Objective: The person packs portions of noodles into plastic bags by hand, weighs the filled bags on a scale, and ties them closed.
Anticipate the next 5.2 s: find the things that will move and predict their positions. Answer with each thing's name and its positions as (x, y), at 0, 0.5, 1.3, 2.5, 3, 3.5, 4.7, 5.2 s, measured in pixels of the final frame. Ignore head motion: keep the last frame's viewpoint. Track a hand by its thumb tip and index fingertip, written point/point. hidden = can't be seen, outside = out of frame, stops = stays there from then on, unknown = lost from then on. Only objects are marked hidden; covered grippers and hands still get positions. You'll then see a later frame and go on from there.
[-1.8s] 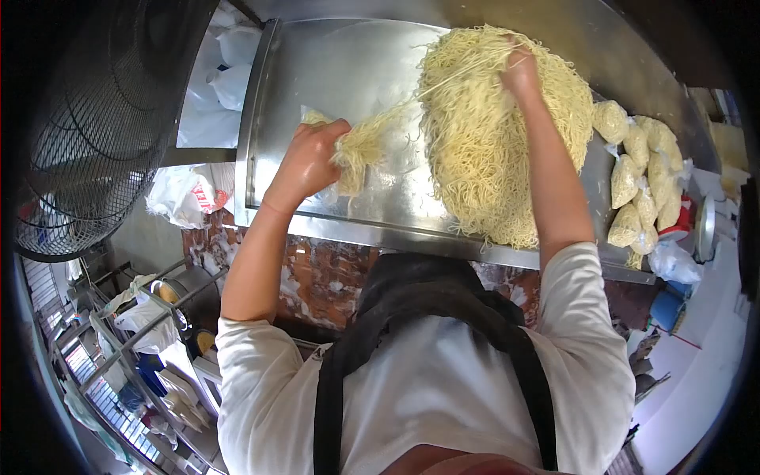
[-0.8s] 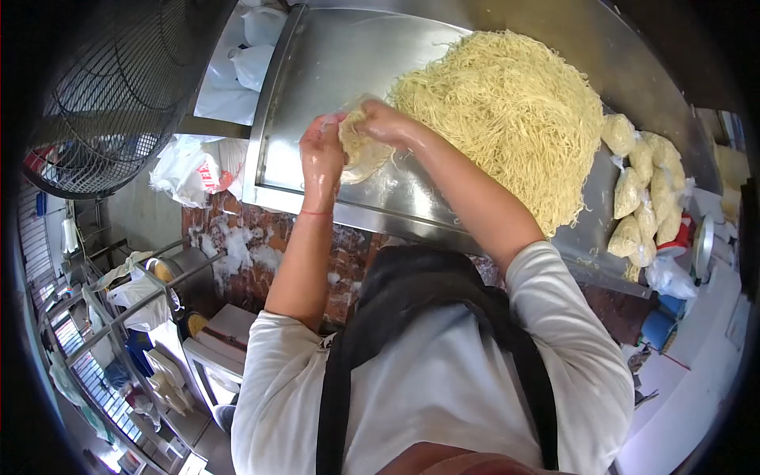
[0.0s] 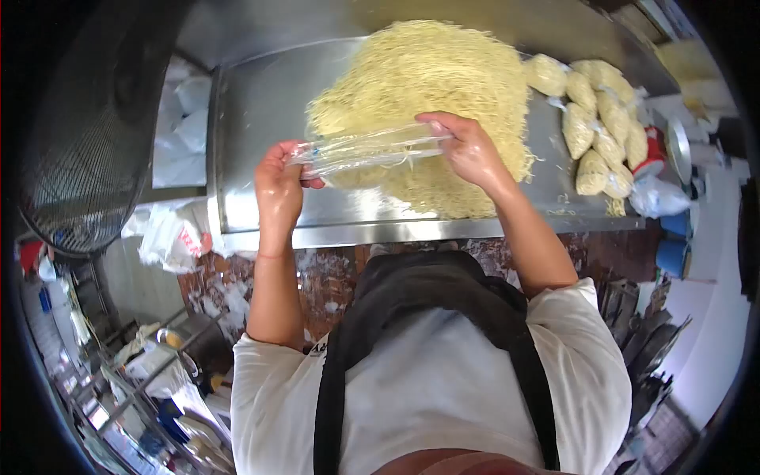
clear plastic bag of noodles: (366, 157) (682, 177) (701, 180) (702, 204) (591, 208) (577, 205) (581, 176) (568, 183)
left hand: (300, 154)/(308, 146) (686, 132)/(680, 130) (715, 154)/(710, 151) (724, 185)/(720, 184) (603, 177)/(599, 182) (568, 185)/(565, 173) (580, 198)/(573, 204) (558, 179)/(564, 182)
right hand: (433, 130)/(419, 118) (710, 174)/(704, 163) (661, 242)/(661, 235) (698, 214)/(701, 206) (583, 217)/(602, 195) (592, 206)/(606, 181) (600, 204)/(594, 207) (572, 209)/(581, 187)

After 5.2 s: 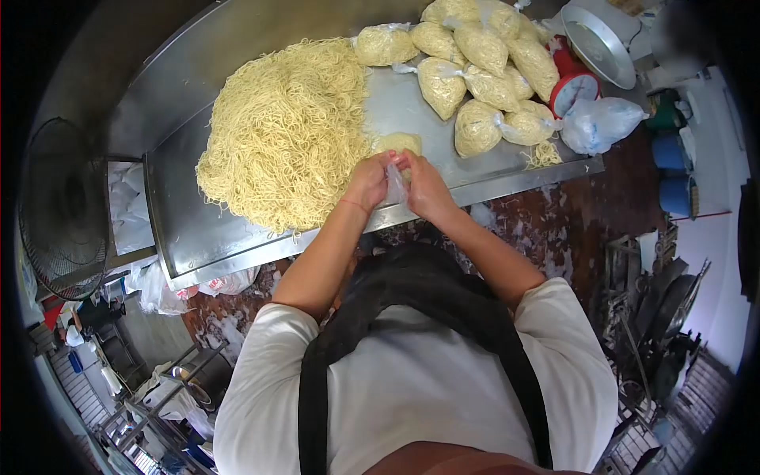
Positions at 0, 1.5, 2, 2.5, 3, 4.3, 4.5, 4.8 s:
clear plastic bag of noodles: (397, 154) (392, 135) (396, 180) (398, 188) (404, 183) (411, 24) stops
left hand: (391, 154)/(404, 154) (394, 174)/(387, 176) (395, 168)/(395, 162) (385, 168)/(384, 146) (406, 160)/(407, 159) (482, 136)/(472, 122) (562, 137)/(557, 135) (591, 126)/(585, 119)
right hand: (409, 183)/(399, 154) (403, 172)/(402, 179) (401, 154)/(401, 142) (397, 170)/(396, 156) (403, 158)/(405, 154) (636, 109)/(637, 111) (647, 112)/(646, 114) (643, 115)/(641, 116)

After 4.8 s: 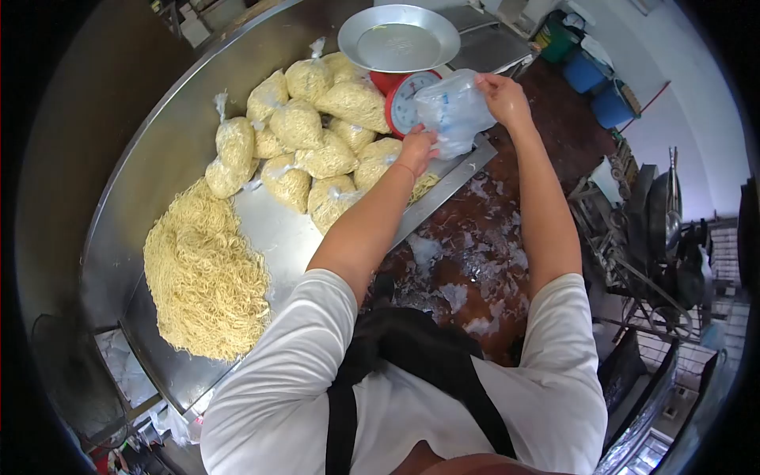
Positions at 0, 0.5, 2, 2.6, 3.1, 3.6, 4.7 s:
clear plastic bag for noodles: (473, 93) (525, 78) (372, 244) (183, 396) (197, 417) (187, 391) (166, 376)
left hand: (435, 131)/(430, 125) (425, 119)/(426, 123) (337, 236)/(346, 221) (153, 392)/(150, 390) (177, 417)/(172, 416) (165, 390)/(158, 388) (147, 370)/(141, 364)
right hand: (477, 79)/(480, 79) (564, 79)/(557, 76) (377, 192)/(368, 194) (195, 354)/(171, 336) (166, 300)/(152, 286) (178, 310)/(177, 308) (197, 249)/(198, 246)

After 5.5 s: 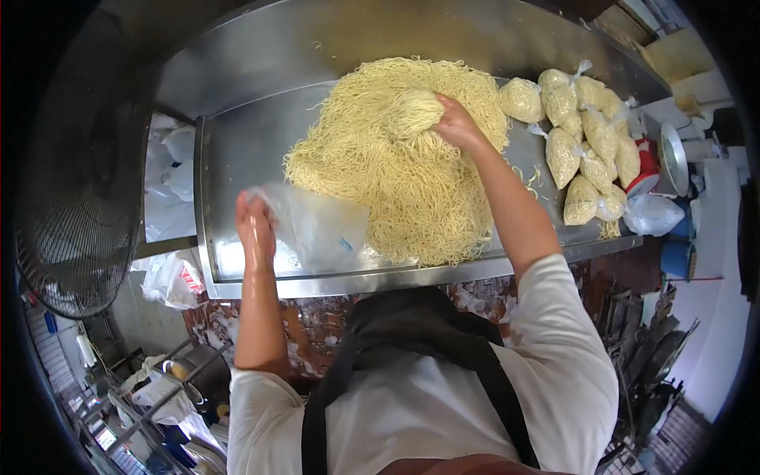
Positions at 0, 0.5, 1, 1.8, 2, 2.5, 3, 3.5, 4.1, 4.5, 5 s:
clear plastic bag for noodles: (315, 226) (272, 53) (242, 147) (270, 215) (282, 220) (220, 237) (250, 219) (257, 223) (258, 233) (219, 236) (245, 204)
handful of yellow noodles: (412, 115) (353, 59) (243, 144) (268, 216) (282, 220) (233, 222) (250, 217) (251, 225) (260, 231) (237, 208) (244, 200)
left hand: (260, 195)/(257, 187) (247, 25)/(239, 40) (268, 206)/(265, 196) (283, 225)/(268, 207) (291, 216)/(287, 193) (215, 234)/(216, 224) (284, 234)/(271, 217) (284, 214)/(285, 210) (260, 232)/(254, 212) (217, 235)/(215, 220) (272, 225)/(254, 205)
right hand: (424, 127)/(427, 99) (383, 53)/outside (265, 108)/(247, 120) (308, 215)/(289, 201) (321, 219)/(298, 188) (405, 116)/(394, 95) (319, 173)/(292, 172) (269, 222)/(269, 219) (309, 204)/(282, 185) (385, 108)/(372, 83) (328, 160)/(302, 155)

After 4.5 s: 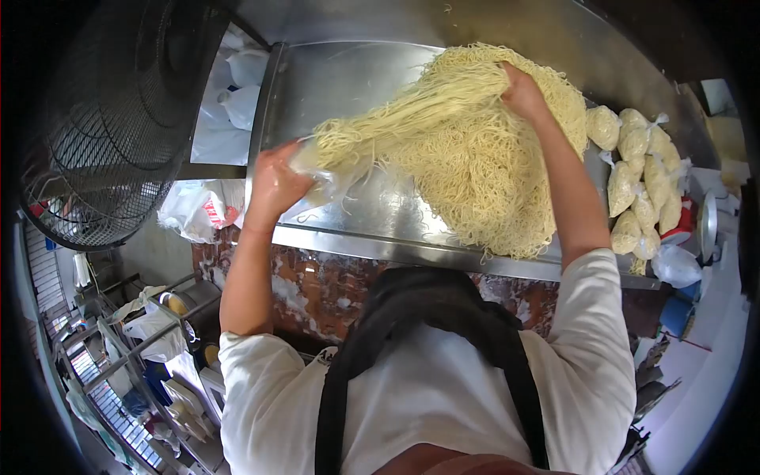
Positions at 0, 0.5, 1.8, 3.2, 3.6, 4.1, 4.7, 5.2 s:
clear plastic bag for noodles: (311, 172) (336, 143) (350, 161) (330, 170) (331, 172) (332, 173) (334, 173) (346, 180)
handful of yellow noodles: (332, 145) (337, 139) (350, 161) (331, 166) (329, 169) (332, 170) (330, 168) (346, 180)
left hand: (309, 170)/(311, 152) (361, 174)/(349, 147) (358, 140)/(342, 119) (299, 168)/(305, 165) (303, 177)/(302, 169) (287, 165)/(301, 162) (343, 181)/(340, 179) (310, 167)/(326, 165)
right hand: (505, 94)/(498, 66) (445, 126)/(415, 111) (398, 142)/(382, 127) (364, 159)/(354, 147) (360, 172)/(343, 151) (364, 176)/(356, 155) (410, 116)/(405, 122) (356, 157)/(349, 123)

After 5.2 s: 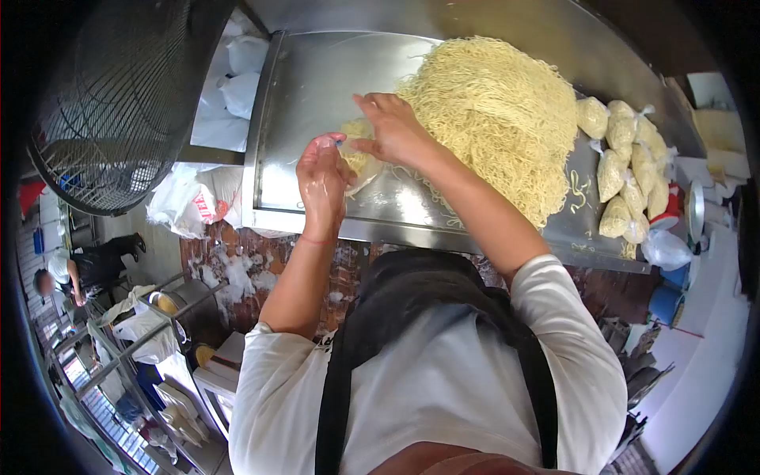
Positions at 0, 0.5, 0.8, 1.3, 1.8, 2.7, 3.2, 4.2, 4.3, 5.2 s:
clear plastic bag for noodles: (359, 154) (603, 237) (716, 245) (711, 242) (710, 248) (637, 261) (619, 260) (653, 247) (663, 249) (585, 245)
handful of yellow noodles: (359, 154) (600, 243) (716, 247) (711, 242) (709, 248) (634, 265) (617, 263) (658, 250) (670, 250) (583, 247)
left hand: (327, 139)/(341, 138) (655, 211)/(654, 214) (734, 235)/(730, 230) (725, 216)/(721, 215) (728, 237)/(725, 224) (644, 224)/(638, 228) (640, 259)/(646, 243) (650, 206)/(643, 220) (660, 233)/(652, 245) (594, 239)/(593, 237)
right hand: (367, 134)/(361, 102) (598, 213)/(596, 198) (728, 241)/(733, 232) (681, 299)/(682, 294) (664, 310)/(666, 304) (646, 269)/(645, 263) (616, 239)/(611, 229) (650, 259)/(657, 246) (659, 265)/(665, 257) (596, 227)/(597, 225)

